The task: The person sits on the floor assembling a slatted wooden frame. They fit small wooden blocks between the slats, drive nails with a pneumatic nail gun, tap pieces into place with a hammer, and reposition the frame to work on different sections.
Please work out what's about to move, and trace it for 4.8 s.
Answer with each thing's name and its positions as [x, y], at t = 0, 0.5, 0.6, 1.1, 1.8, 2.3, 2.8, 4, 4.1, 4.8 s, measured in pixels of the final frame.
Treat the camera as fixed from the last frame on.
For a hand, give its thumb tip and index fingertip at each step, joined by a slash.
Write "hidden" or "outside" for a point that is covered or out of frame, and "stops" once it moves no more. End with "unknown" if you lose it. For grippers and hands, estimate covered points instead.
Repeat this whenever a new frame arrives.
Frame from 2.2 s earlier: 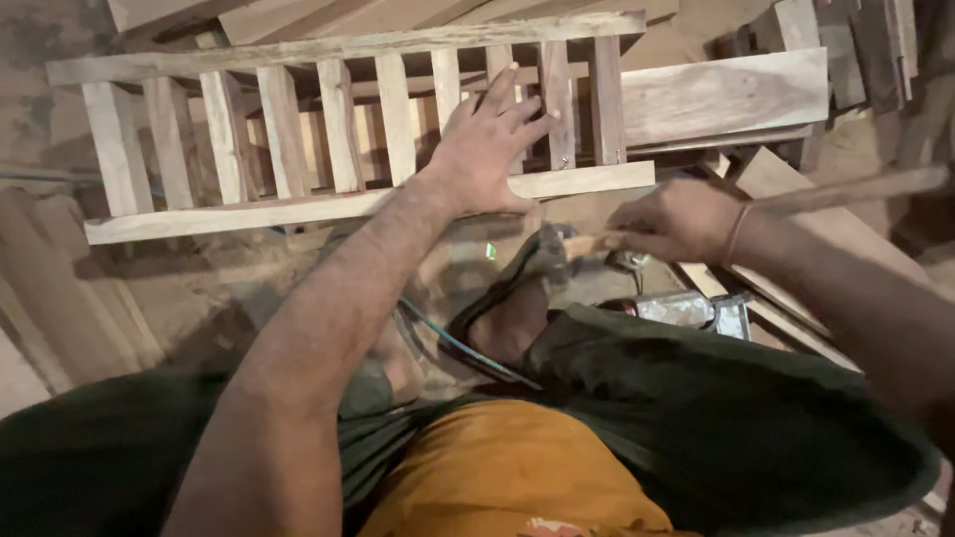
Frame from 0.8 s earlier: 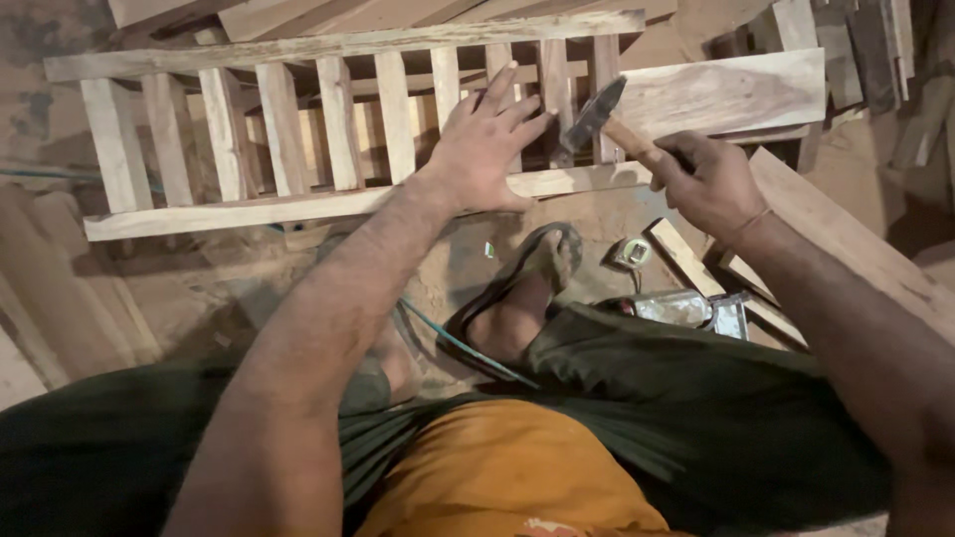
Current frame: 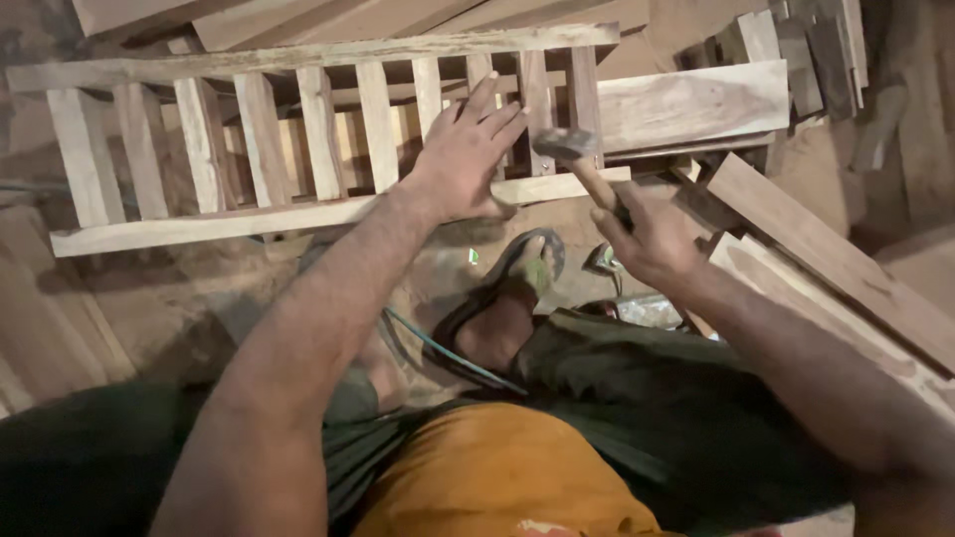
wooden-handled hammer: [592, 182] [571, 188] [571, 192] [576, 186] [602, 221] [578, 229] [621, 161] [580, 236] [580, 234] [627, 144]
right hand: [598, 212]/[610, 200] [568, 215]/[583, 203] [566, 216]/[583, 212] [578, 215]/[598, 214] [609, 244]/[623, 222] [600, 244]/[604, 218] [637, 191]/[648, 170] [599, 240]/[604, 221] [601, 247]/[608, 227] [644, 164]/[654, 138]

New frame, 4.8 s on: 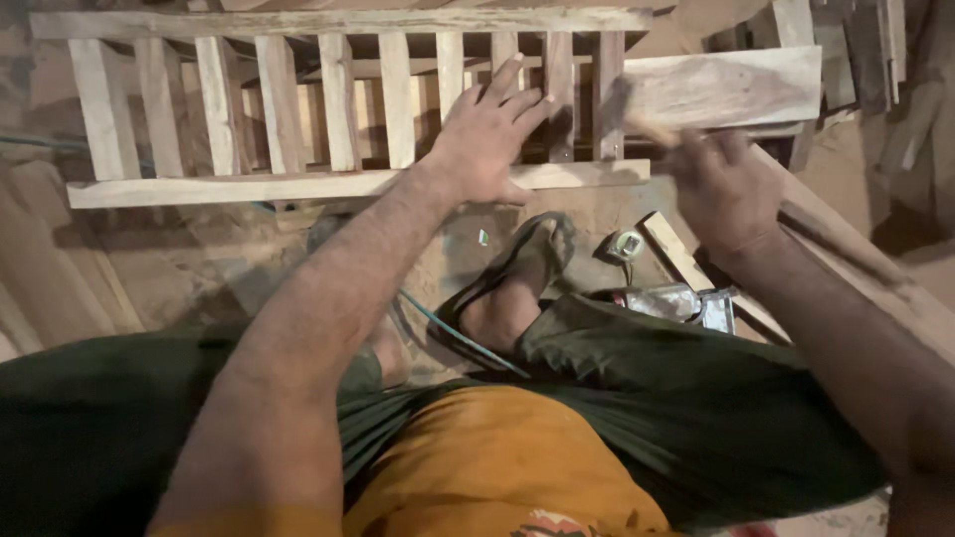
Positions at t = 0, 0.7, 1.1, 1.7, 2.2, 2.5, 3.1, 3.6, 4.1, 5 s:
wooden-handled hammer: [654, 131] [663, 93] [595, 198] [593, 225] [633, 145] [646, 133] [661, 134] [660, 148] [676, 122] [637, 184]
left hand: [520, 201]/[543, 100] [519, 201]/[545, 99] [507, 183]/[548, 97] [512, 187]/[549, 95] [519, 200]/[545, 102] [522, 200]/[546, 97] [522, 202]/[545, 100] [524, 203]/[544, 98] [523, 204]/[546, 102] [516, 202]/[542, 102]
right hand: [670, 152]/[682, 126] [680, 122]/[681, 117] [622, 220]/[622, 196] [625, 240]/[614, 221] [662, 177]/[669, 164] [666, 156]/[674, 144] [671, 162]/[677, 157] [671, 163]/[675, 169] [698, 123]/[705, 144] [662, 205]/[673, 185]

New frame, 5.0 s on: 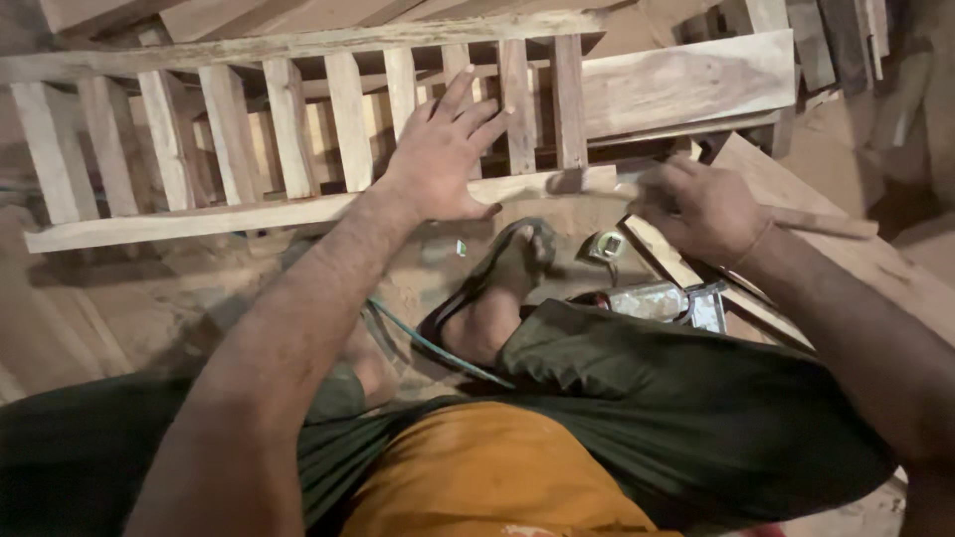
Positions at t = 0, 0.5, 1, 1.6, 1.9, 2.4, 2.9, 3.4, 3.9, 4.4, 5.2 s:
wooden-handled hammer: [609, 189] [635, 135] [621, 214] [700, 93] [651, 86] [609, 182] [611, 224] [683, 109] [655, 98] [623, 157] [601, 214]
right hand: [635, 211]/[646, 188] [652, 150]/[672, 177] [648, 230]/[647, 201] [695, 129]/[712, 102] [674, 104]/[671, 126] [632, 186]/[629, 177] [647, 233]/[639, 210] [688, 178]/[703, 147] [667, 126]/[667, 147] [645, 154]/[644, 160] [627, 234]/[626, 212]

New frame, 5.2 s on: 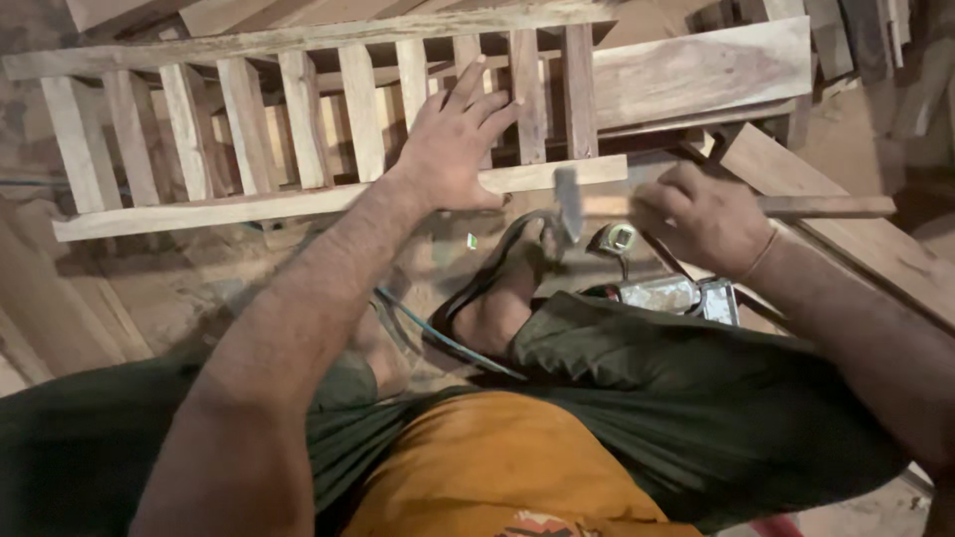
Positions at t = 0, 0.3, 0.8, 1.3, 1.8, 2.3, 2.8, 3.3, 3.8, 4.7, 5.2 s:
wooden-handled hammer: [610, 206] [615, 222] [706, 92] [644, 132] [593, 218] [633, 175] [728, 74] [625, 145] [598, 89] [588, 158] [579, 149]
left hand: [497, 206]/[516, 105] [500, 207]/[515, 103] [505, 203]/[513, 102] [503, 204]/[513, 101] [498, 207]/[514, 100] [501, 206]/[513, 100] [498, 202]/[512, 101] [497, 200]/[516, 97] [501, 202]/[519, 96] [502, 195]/[510, 84] [522, 178]/[521, 64]
right hand: [637, 225]/[636, 204] [659, 225]/[642, 199] [698, 135]/[718, 109] [672, 135]/[680, 154] [621, 235]/[616, 210] [664, 199]/[659, 168] [719, 116]/[736, 85] [635, 176]/[643, 149] [619, 108]/[646, 143] [617, 203]/[624, 168] [584, 190]/[589, 195]

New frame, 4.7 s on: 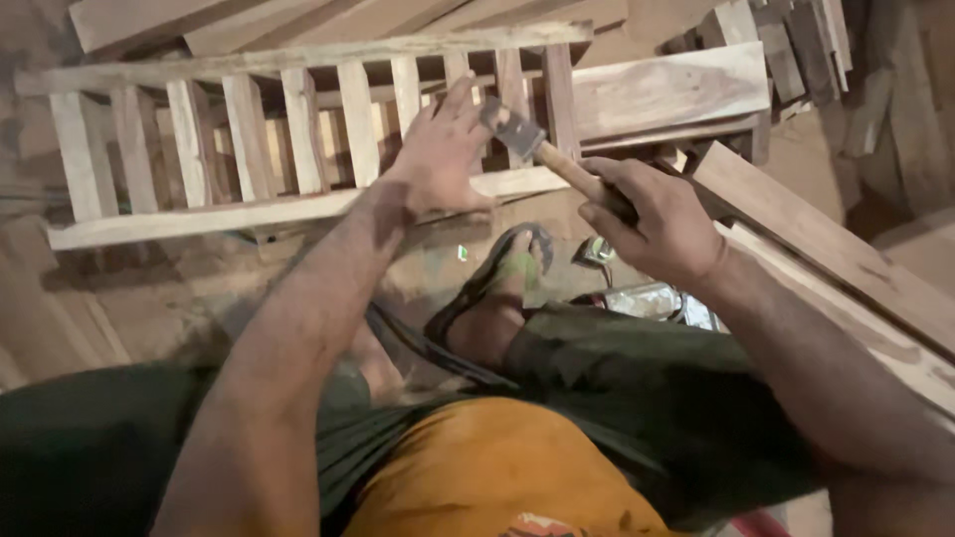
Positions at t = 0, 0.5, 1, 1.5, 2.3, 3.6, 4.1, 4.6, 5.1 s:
wooden-handled hammer: [569, 170] [560, 167] [550, 187] [563, 203] [556, 167] [686, 168] [605, 198] [598, 182] [628, 126]
slatted wooden frame: [321, 131] [318, 125] [329, 123] [327, 116] [327, 116] [318, 109] [320, 128] [311, 131] [313, 131]
left hand: [491, 209]/[496, 108] [509, 192]/[506, 90] [520, 188]/[540, 112] [521, 184]/[536, 117] [522, 183]/[537, 91] [525, 167]/[513, 101] [491, 199]/[493, 152] [485, 159]/[455, 102] [487, 159]/[456, 106]
right hand: [596, 209]/[601, 179] [566, 202]/[571, 208] [552, 224]/[554, 226] [563, 243]/[565, 232] [558, 198]/[560, 207] [655, 207]/[648, 195] [632, 214]/[649, 195] [622, 201]/[634, 172] [644, 159]/[658, 147]

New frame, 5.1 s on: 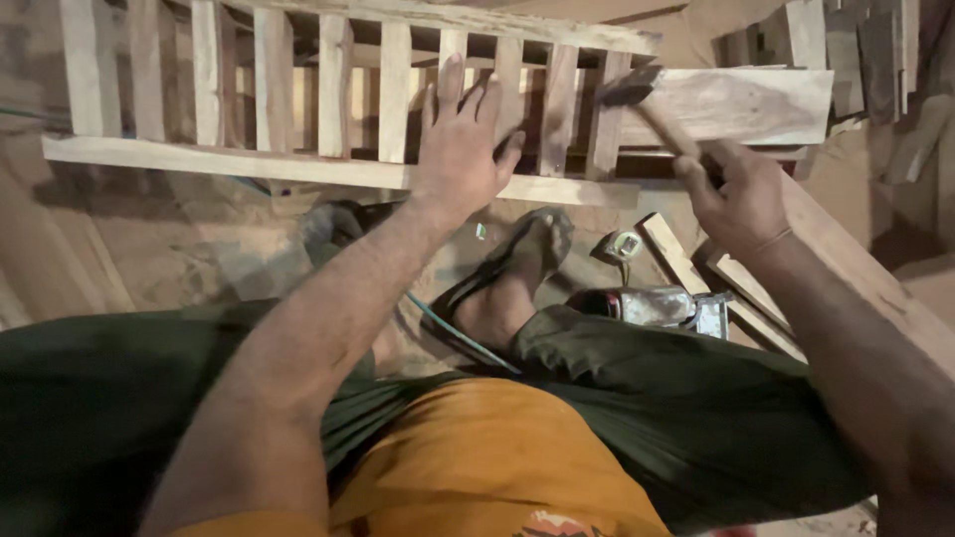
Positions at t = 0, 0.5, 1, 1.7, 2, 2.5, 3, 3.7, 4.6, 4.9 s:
wooden-handled hammer: [666, 125] [625, 165] [599, 226] [621, 148] [610, 165] [582, 252] [628, 150] [594, 217] [607, 166] [593, 234]
right hand: [676, 162]/[692, 151] [666, 176]/[657, 167] [629, 247]/[637, 222] [653, 168]/[656, 169] [650, 183]/[660, 207] [624, 264]/[610, 245] [663, 172]/[670, 163] [628, 244]/[626, 226] [633, 192]/[637, 220] [632, 248]/[626, 260]

